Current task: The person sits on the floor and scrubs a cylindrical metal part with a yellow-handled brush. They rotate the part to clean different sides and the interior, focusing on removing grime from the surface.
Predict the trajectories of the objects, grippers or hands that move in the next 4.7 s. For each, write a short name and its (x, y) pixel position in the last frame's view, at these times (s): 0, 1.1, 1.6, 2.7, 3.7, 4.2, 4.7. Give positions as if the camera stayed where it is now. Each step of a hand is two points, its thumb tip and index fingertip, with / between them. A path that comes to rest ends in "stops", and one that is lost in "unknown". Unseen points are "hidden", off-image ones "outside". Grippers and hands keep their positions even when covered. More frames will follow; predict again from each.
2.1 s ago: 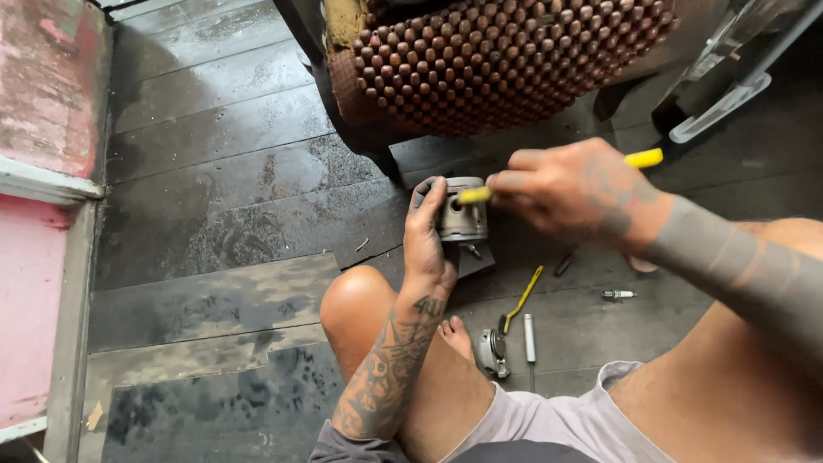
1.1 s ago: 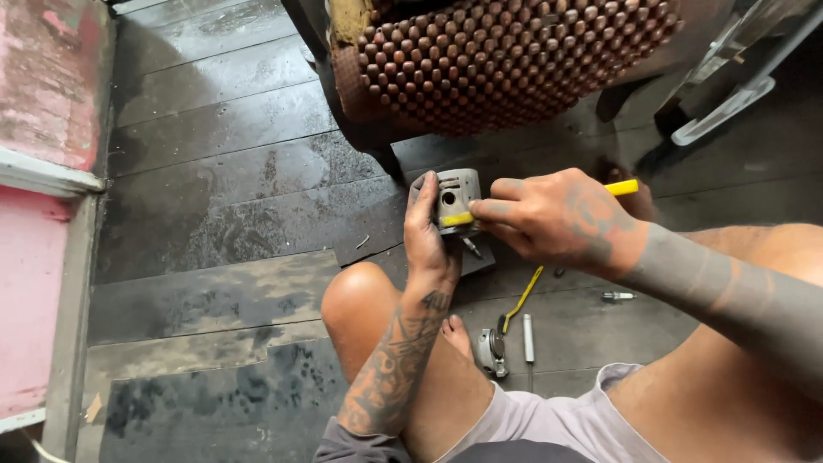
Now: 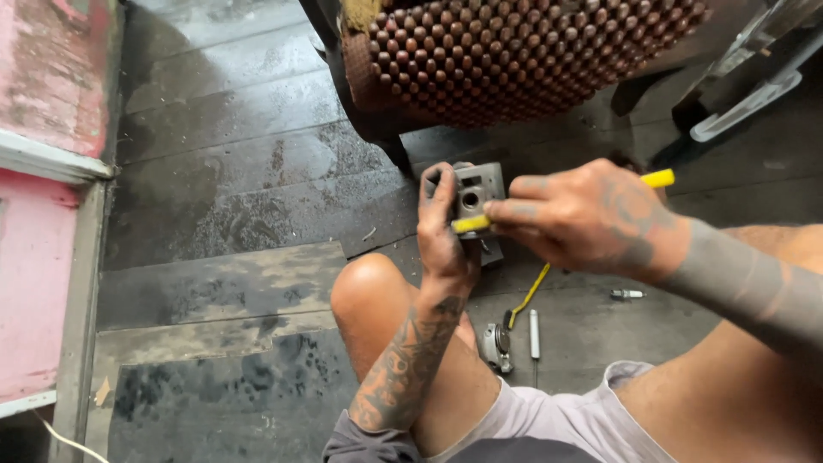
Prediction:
yellow-handled brush: (563, 201) (579, 140) (578, 136) (588, 139) (600, 133) (595, 138) (583, 151)
right hand: (505, 229)/(488, 211) (536, 178)/(534, 172) (515, 188)/(523, 184) (517, 194)/(542, 193) (524, 182)/(551, 183) (518, 189)/(542, 193) (512, 200)/(534, 199)

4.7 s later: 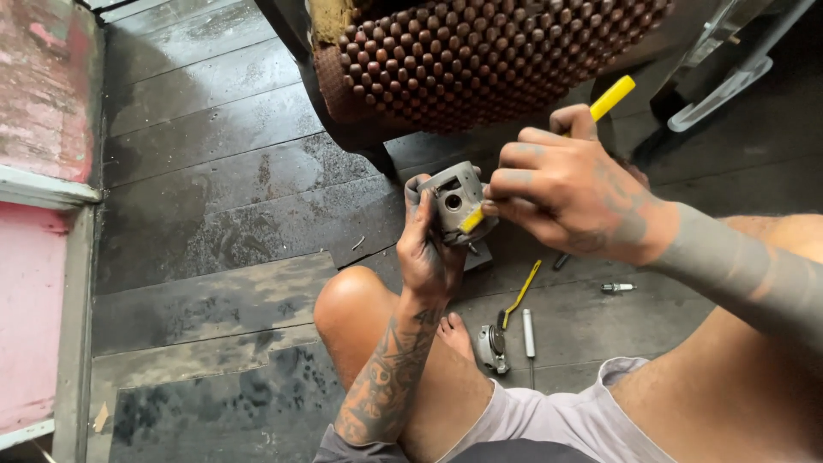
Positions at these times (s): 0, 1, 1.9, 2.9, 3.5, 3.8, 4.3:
yellow-handled brush: (548, 153) (553, 155) (547, 168) (574, 193) (540, 210) (534, 216) (554, 198)
left hand: (425, 194)/(432, 185) (427, 194)/(433, 186) (417, 196)/(424, 186) (429, 183)/(473, 167) (411, 183)/(464, 166) (423, 187)/(461, 170) (422, 184)/(454, 178)
right hand: (482, 206)/(505, 203) (486, 204)/(512, 201) (519, 172)/(518, 158) (528, 219)/(509, 218) (485, 237)/(477, 228) (483, 244)/(473, 240) (493, 223)/(494, 216)

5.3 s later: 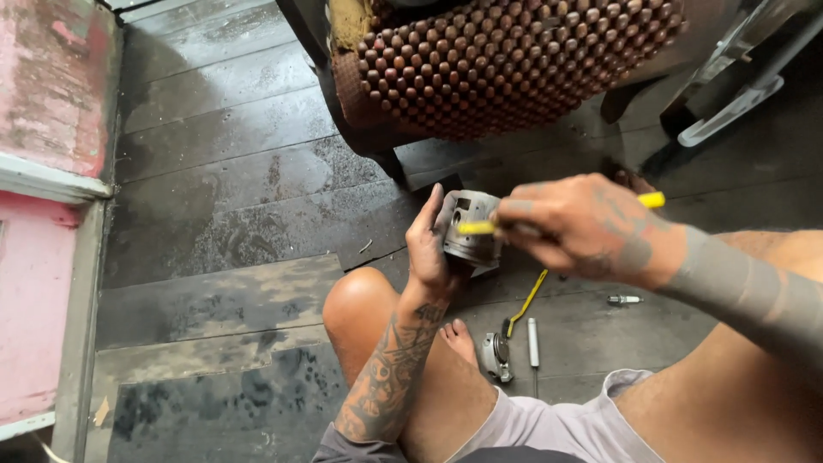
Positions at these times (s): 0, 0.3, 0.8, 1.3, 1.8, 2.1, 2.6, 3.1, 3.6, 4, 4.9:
cylindrical metal piston: (473, 228) (474, 226) (472, 224) (475, 224) (463, 228) (467, 225) (471, 228) (478, 232) (475, 230) (491, 243) (506, 254)
yellow-handled brush: (561, 213) (567, 205) (556, 223) (574, 200) (606, 157) (577, 134) (550, 185) (555, 203) (535, 191) (603, 219) (622, 232)
left hand: (439, 186)/(470, 199) (438, 188)/(464, 187) (444, 186)/(468, 203) (439, 182)/(471, 207) (403, 185)/(468, 192) (415, 180)/(474, 193) (432, 178)/(478, 202) (446, 181)/(485, 205) (442, 180)/(486, 197) (456, 192)/(507, 207) (476, 203)/(516, 222)
right hand: (503, 236)/(505, 229) (507, 227)/(513, 222) (500, 246)/(505, 239) (518, 221)/(525, 215) (546, 161)/(550, 155) (521, 171)/(513, 170) (509, 231)/(515, 216) (528, 248)/(524, 242) (503, 223)/(505, 216) (543, 228)/(561, 222) (568, 236)/(573, 230)

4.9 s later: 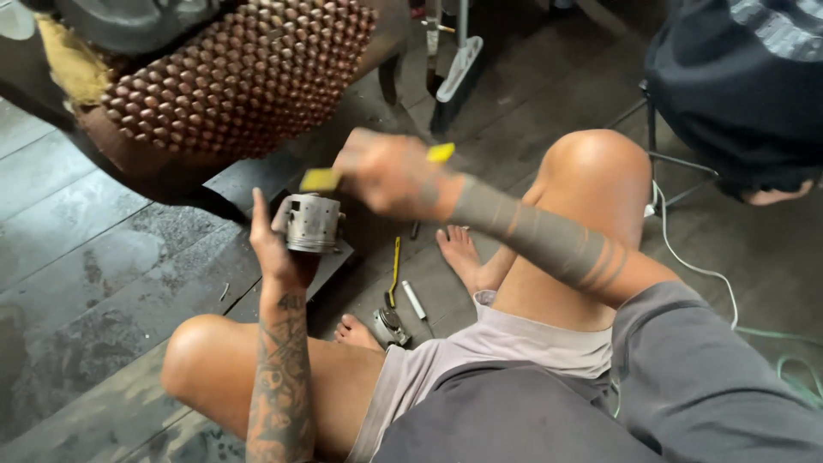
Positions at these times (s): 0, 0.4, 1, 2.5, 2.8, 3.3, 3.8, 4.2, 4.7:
cylindrical metal piston: (312, 224) (281, 221) (273, 223) (285, 221) stops
yellow-handled brush: (379, 166) (325, 187) (323, 182) (334, 179) (336, 191) (329, 203) (331, 187) (332, 174) (337, 170)
left hand: (261, 190)/(308, 195) (228, 199)/(273, 193) (220, 209)/(259, 198) (235, 196)/(281, 206) (237, 197)/(278, 208) (230, 200)/(272, 213) (229, 204)/(273, 215) (233, 204)/(278, 212) (238, 193)/(283, 207)
right hand: (344, 186)/(346, 180) (319, 200)/(295, 189) (309, 189)/(290, 192) (317, 191)/(301, 198) (320, 207)/(306, 213) (308, 211)/(299, 214) (310, 201)/(302, 204) (320, 180)/(300, 189) (321, 178)/(306, 184)

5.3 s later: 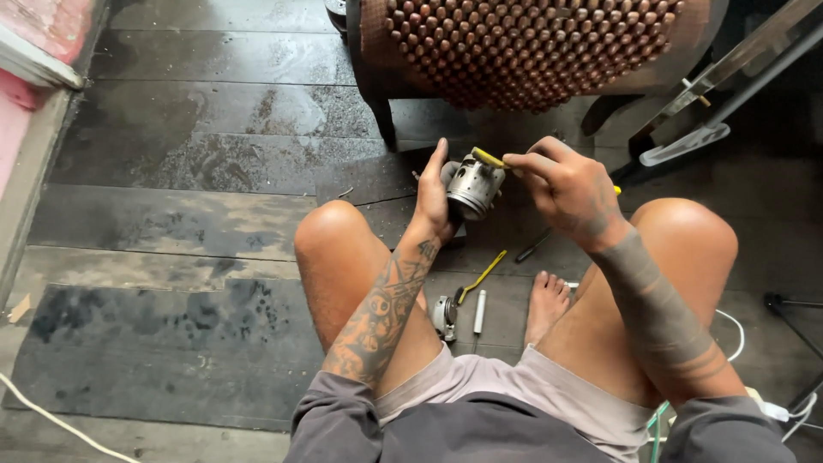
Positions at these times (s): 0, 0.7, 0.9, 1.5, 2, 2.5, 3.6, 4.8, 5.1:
cylindrical metal piston: (475, 185) (462, 187) (458, 182) (460, 176) (457, 169) (446, 170) (454, 178) (456, 188) (462, 192)
yellow-handled brush: (545, 174) (521, 192) (517, 189) (519, 175) (515, 172) (657, 78) (529, 179) (531, 188) (542, 179)
left hand: (450, 134)/(476, 172) (435, 140)/(462, 169) (430, 137)/(453, 161) (438, 138)/(461, 161) (438, 134)/(463, 147) (429, 137)/(451, 145) (420, 142)/(438, 143) (419, 141)/(457, 161) (421, 144)/(465, 163)
right hand: (524, 176)/(503, 174) (495, 189)/(485, 190) (492, 184)/(482, 186) (495, 171)/(490, 169) (493, 165)/(485, 162) (666, 82)/(647, 78) (517, 178)/(481, 168) (515, 191)/(482, 185) (527, 183)/(490, 172)

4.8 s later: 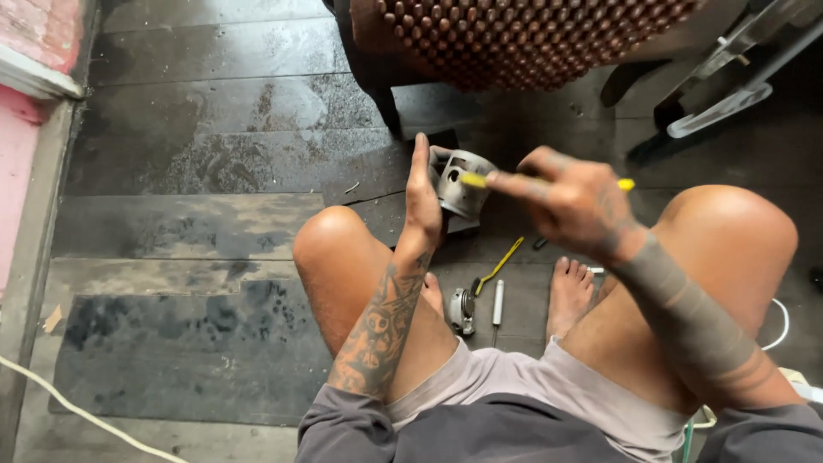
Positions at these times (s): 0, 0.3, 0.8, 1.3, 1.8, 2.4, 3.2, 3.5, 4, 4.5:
yellow-handled brush: (548, 183) (560, 171) (561, 173) (552, 181) (545, 182) (553, 172) (548, 177) (535, 190) (538, 185) (543, 189)
left hand: (422, 137)/(466, 154) (424, 140)/(475, 156) (418, 138)/(470, 158) (410, 136)/(461, 162) (402, 137)/(452, 162) (411, 133)/(463, 165) (421, 140)/(467, 171) (413, 144)/(459, 171) (415, 144)/(466, 169) (412, 142)/(453, 170)
right hand: (530, 187)/(493, 183) (544, 176)/(502, 167) (544, 177)/(504, 168) (535, 180)/(494, 174) (531, 184)/(489, 178) (536, 168)/(506, 163) (529, 181)/(492, 175) (520, 192)/(483, 193) (519, 190)/(487, 187) (522, 195)/(481, 186)

